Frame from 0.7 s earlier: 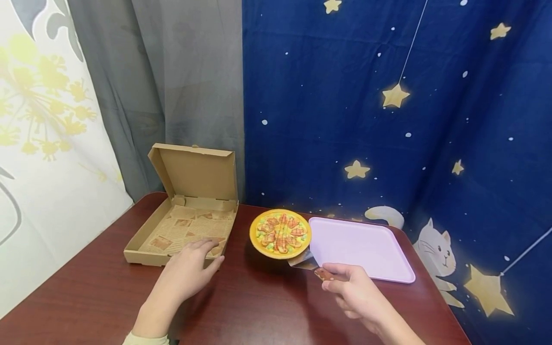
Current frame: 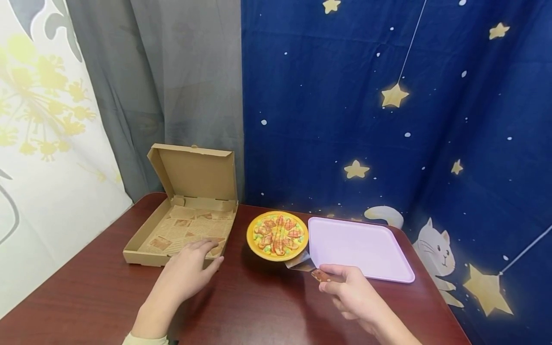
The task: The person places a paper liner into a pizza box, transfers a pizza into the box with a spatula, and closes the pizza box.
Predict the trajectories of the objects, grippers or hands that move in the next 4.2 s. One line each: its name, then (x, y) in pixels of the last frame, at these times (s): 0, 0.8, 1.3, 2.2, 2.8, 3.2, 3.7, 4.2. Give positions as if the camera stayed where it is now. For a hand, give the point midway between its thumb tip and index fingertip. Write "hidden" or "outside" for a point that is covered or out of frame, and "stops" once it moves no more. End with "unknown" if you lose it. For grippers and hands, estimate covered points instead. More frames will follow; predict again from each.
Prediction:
toy pizza with yellow crust: (278, 236) (275, 236) (275, 235) (273, 237) (268, 237) (263, 236) (261, 233) (255, 231)
metal spatula with wooden handle: (302, 265) (300, 265) (299, 264) (297, 264) (293, 265) (289, 264) (286, 260) (281, 256)
right hand: (313, 279) (311, 279) (310, 279) (308, 279) (304, 278) (299, 276) (296, 272) (290, 268)

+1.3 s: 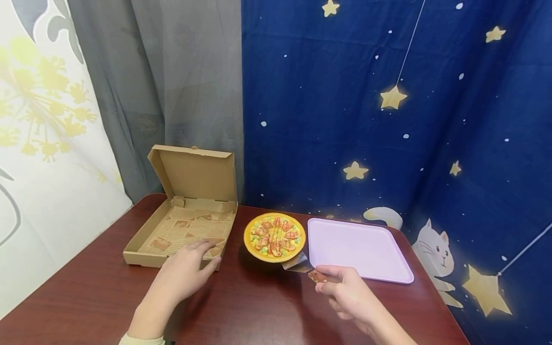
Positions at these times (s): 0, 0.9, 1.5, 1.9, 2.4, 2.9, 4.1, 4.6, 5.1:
toy pizza with yellow crust: (274, 237) (272, 238) (267, 239) (262, 238) (260, 235) (255, 233) (245, 225) (239, 220) (233, 218)
metal spatula with wooden handle: (298, 265) (296, 266) (292, 267) (289, 265) (286, 262) (280, 257) (269, 249) (263, 244) (257, 241)
right hand: (309, 280) (308, 280) (303, 280) (299, 278) (296, 273) (290, 269) (278, 259) (271, 254) (265, 251)

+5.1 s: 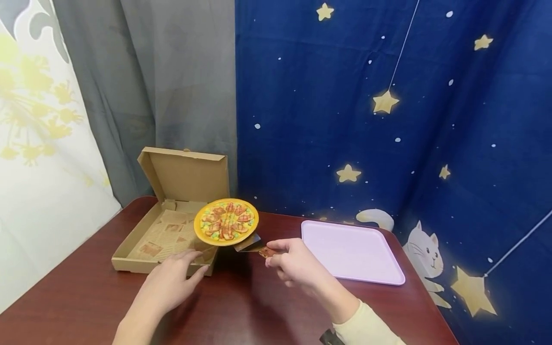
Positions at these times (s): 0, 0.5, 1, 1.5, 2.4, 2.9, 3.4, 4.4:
toy pizza with yellow crust: (226, 221) (216, 220) (204, 218) (202, 219) (190, 223) (188, 227) (184, 231) (188, 234)
metal spatula with wooden handle: (251, 244) (242, 242) (230, 239) (226, 239) (213, 240) (210, 241) stops
left hand: (201, 262) (198, 264) (195, 268) (193, 265) (189, 266) stops
right hand: (258, 255) (250, 250) (237, 245) (232, 245) (217, 245) (214, 249) stops

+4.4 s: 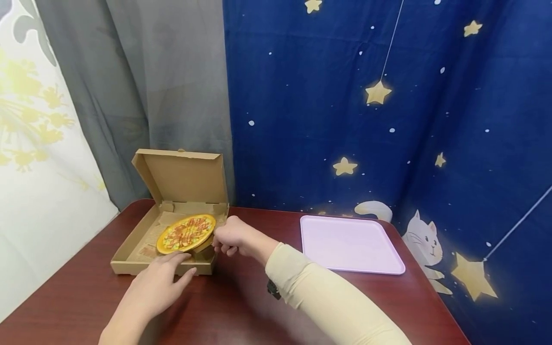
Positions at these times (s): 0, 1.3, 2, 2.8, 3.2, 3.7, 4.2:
metal spatula with wooden handle: (205, 243) (198, 236) (209, 224) (222, 223) (216, 224) (224, 226) (232, 232)
right hand: (210, 247) (206, 231) (223, 231) (232, 240) (233, 244) (240, 242) (246, 251)

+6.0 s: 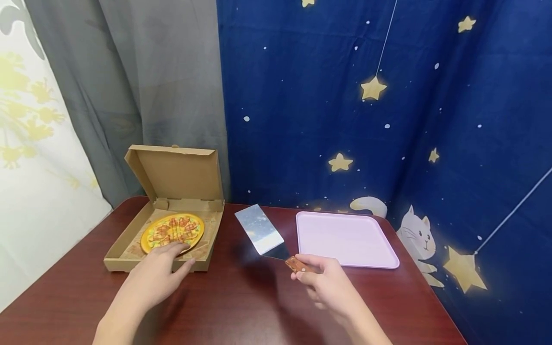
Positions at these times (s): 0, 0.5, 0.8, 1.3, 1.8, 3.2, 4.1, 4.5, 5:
metal spatula with wooden handle: (267, 239) (289, 238) (305, 238) (317, 239) (321, 241) (367, 241) stops
left hand: (186, 254) (187, 253) (190, 251) (190, 251) (189, 252) (187, 252) (186, 253) (179, 256) (166, 250)
right hand: (290, 267) (311, 267) (326, 268) (340, 272) (346, 274) (391, 270) (383, 265) stops

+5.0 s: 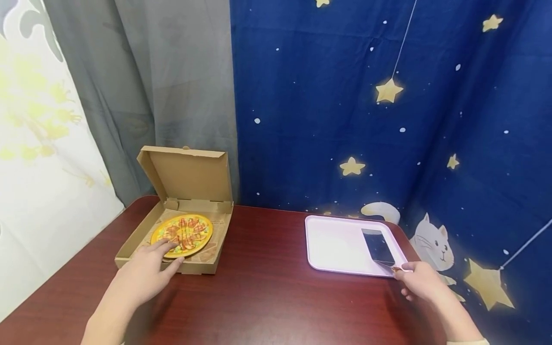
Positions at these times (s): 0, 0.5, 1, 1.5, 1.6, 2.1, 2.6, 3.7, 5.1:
left hand: (175, 253) (170, 252) (168, 252) (165, 252) (164, 252) (160, 254) (152, 255) (137, 254) (149, 256)
right hand: (395, 272) (397, 262) (363, 249) (318, 254) (311, 254) (276, 260) (238, 264) (192, 280) (199, 280)

